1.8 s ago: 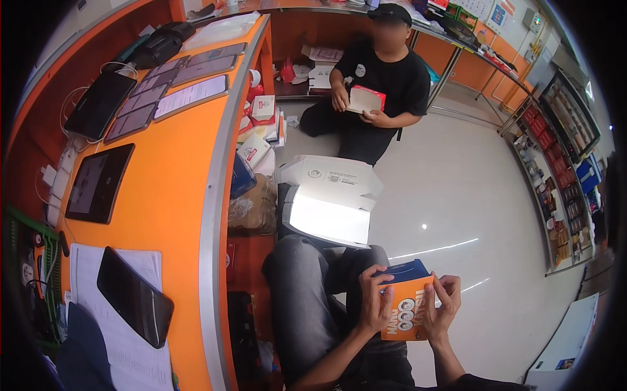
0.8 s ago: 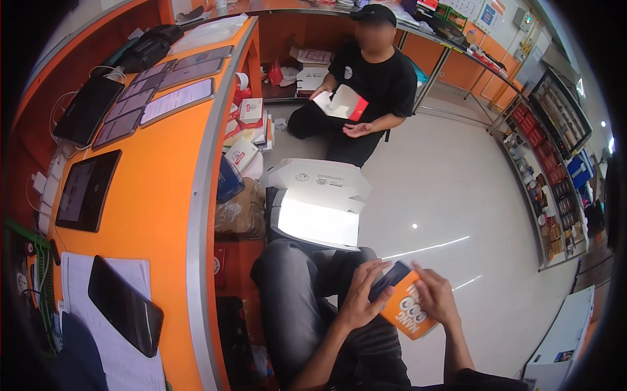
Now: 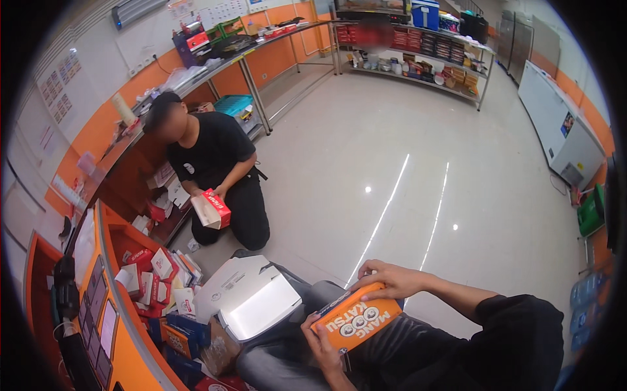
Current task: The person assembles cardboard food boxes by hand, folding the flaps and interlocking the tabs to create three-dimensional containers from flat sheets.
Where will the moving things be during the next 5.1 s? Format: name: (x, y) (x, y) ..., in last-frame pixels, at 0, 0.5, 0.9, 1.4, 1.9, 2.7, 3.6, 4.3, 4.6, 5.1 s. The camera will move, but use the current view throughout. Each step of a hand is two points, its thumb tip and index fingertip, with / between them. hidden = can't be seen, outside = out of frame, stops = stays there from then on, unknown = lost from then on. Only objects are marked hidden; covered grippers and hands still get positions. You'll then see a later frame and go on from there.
orange and blue cardboard food box: (357, 319) (383, 322) (399, 317) (358, 270) (343, 284) (354, 284) (349, 300) (334, 323) (337, 324) (343, 312)
left hand: (318, 324)/(319, 317) (359, 318)/(352, 311) (373, 316)/(373, 303) (356, 302)/(322, 291) (350, 306)/(318, 302) (366, 306)/(314, 301) (366, 315)/(311, 306) (334, 324)/(306, 307) (348, 320)/(300, 311) (337, 316)/(301, 306)
right hand: (365, 301)/(352, 290) (379, 302)/(367, 299) (386, 295)/(381, 292) (357, 286)/(344, 256) (338, 312)/(325, 277) (347, 317)/(331, 287) (346, 324)/(325, 295) (331, 323)/(310, 293) (324, 326)/(304, 297) (337, 305)/(313, 290)

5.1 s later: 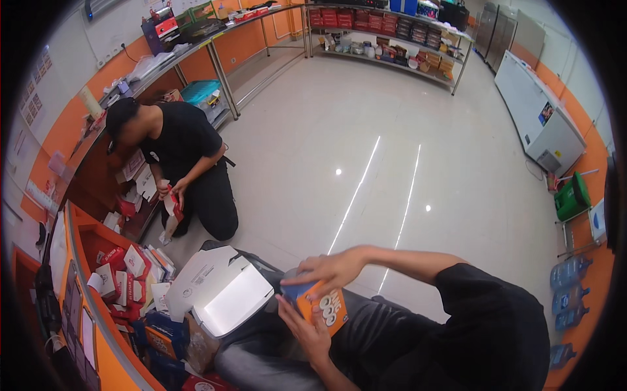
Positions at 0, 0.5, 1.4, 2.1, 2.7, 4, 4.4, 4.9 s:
orange and blue cardboard food box: (318, 304) (361, 292) (441, 99) stops
orange and blue cardboard food box blank with white inside: (223, 290) (223, 290) (216, 294) (216, 285) (263, 289) (278, 302) (274, 306) (279, 308)
left hand: (313, 307)/(275, 298) (230, 292)/(208, 282) (212, 325)/(191, 319) (189, 315)/(181, 314) (246, 329)/(238, 328) (301, 286)/(299, 281) (289, 287)/(291, 284) (298, 297)/(294, 292)
right hand: (312, 296)/(285, 281) (355, 263)/(347, 269) (383, 183)/(381, 189) (245, 284)/(250, 267) (343, 309)/(312, 247) (343, 312)/(327, 274) (347, 319)/(313, 303) (338, 317)/(324, 307)

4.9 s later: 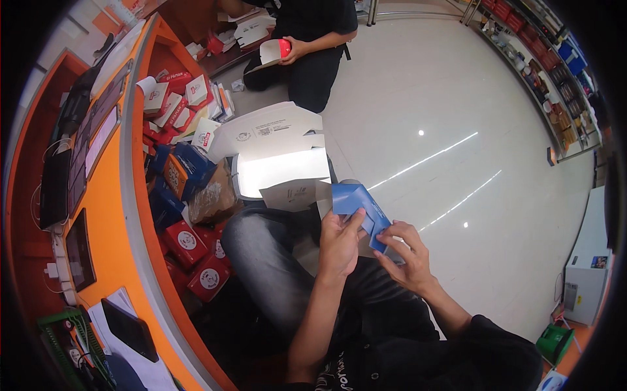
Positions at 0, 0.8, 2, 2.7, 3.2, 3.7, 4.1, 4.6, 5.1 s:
orange and blue cardboard food box blank with white inside: (333, 207) (341, 213) (342, 211) (347, 213) (367, 208) (376, 197) (373, 204) stops
left hand: (360, 209)/(360, 201) (374, 212)/(376, 215) (373, 209)/(376, 215) (396, 221)/(388, 225) (404, 247)/(403, 228) (398, 246)/(402, 230) (406, 242)/(408, 217) (409, 236)/(411, 219) (410, 237)/(409, 220)
right hand: (378, 254)/(379, 236) (385, 242)/(385, 230) (385, 248)/(385, 239) (390, 241)/(391, 227) (411, 217)/(415, 209) (429, 201)/(427, 193) (421, 209)/(418, 207) (423, 210)/(421, 204) (426, 206)/(424, 192)

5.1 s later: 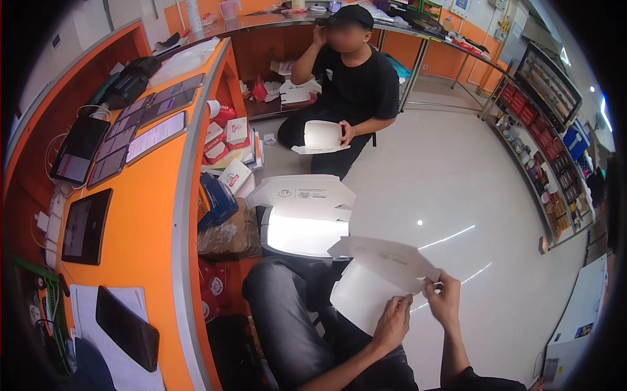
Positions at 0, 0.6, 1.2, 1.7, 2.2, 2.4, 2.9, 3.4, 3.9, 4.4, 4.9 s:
orange and blue cardboard food box blank with white inside: (380, 282) (368, 293) (367, 291) (374, 278) (373, 279) (374, 276) (383, 272) (372, 275) (373, 276) stops
right hand: (427, 285)/(427, 273) (408, 294)/(410, 284) (407, 303)/(409, 282) (416, 288)/(416, 277) (427, 283)/(424, 276) (421, 286)/(420, 272) (422, 287)/(419, 291) (416, 278)/(413, 276) (410, 284)/(411, 285) (411, 269)/(418, 266) (409, 277)/(411, 281)

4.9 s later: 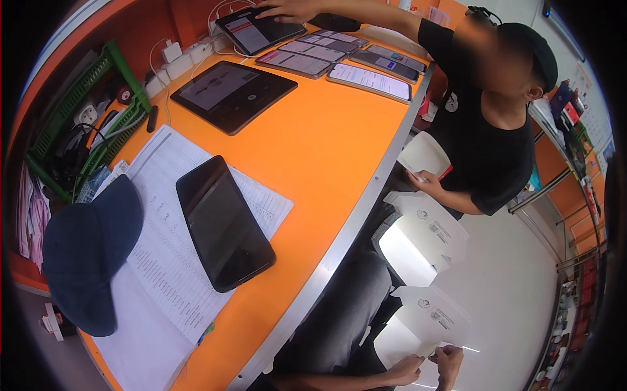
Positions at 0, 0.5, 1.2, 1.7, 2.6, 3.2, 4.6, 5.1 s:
orange and blue cardboard food box blank with white inside: (419, 327) (415, 328) (427, 330) (434, 336) (430, 344) (426, 355) (413, 346) (413, 347)
left hand: (415, 370)/(421, 360) (419, 368)/(423, 357) (441, 353)/(448, 344) (451, 359)/(469, 343) (454, 360)/(460, 344) (454, 358)/(452, 349) (441, 358)/(433, 351) (436, 359)/(441, 344)
right hand: (439, 349)/(436, 353) (430, 353)/(430, 355) (433, 361)/(455, 349) (437, 371)/(462, 356) (444, 374)/(452, 367) (442, 372)/(457, 365) (430, 363)/(454, 346) (436, 363)/(460, 346)

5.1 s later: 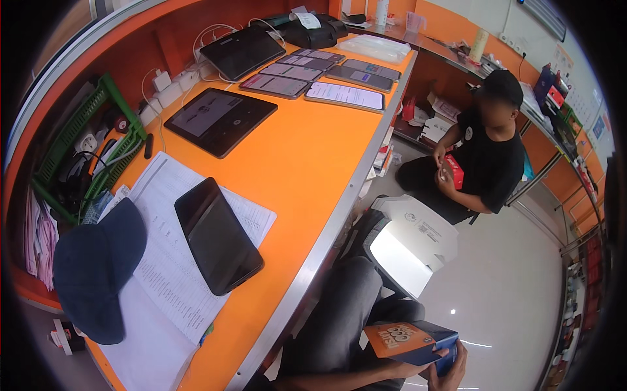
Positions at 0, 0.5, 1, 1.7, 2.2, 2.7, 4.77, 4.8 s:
orange and blue cardboard food box blank with white inside: (413, 346) (429, 364) (432, 359) (431, 359) (438, 356) (432, 366) (403, 373) (403, 374)
left hand: (439, 356)/(443, 341) (426, 328)/(444, 311) (411, 376)/(451, 339) (423, 370)/(451, 331) (431, 331)/(433, 335) (434, 339)/(431, 346) (407, 352)/(410, 341) (402, 352)/(409, 341)
right hand: (438, 359)/(461, 340) (455, 371)/(452, 359) (440, 361)/(429, 361) (439, 364)/(425, 365) (487, 364)/(473, 355) (465, 371)/(466, 368) (437, 365)/(431, 353) (437, 368)/(431, 355)

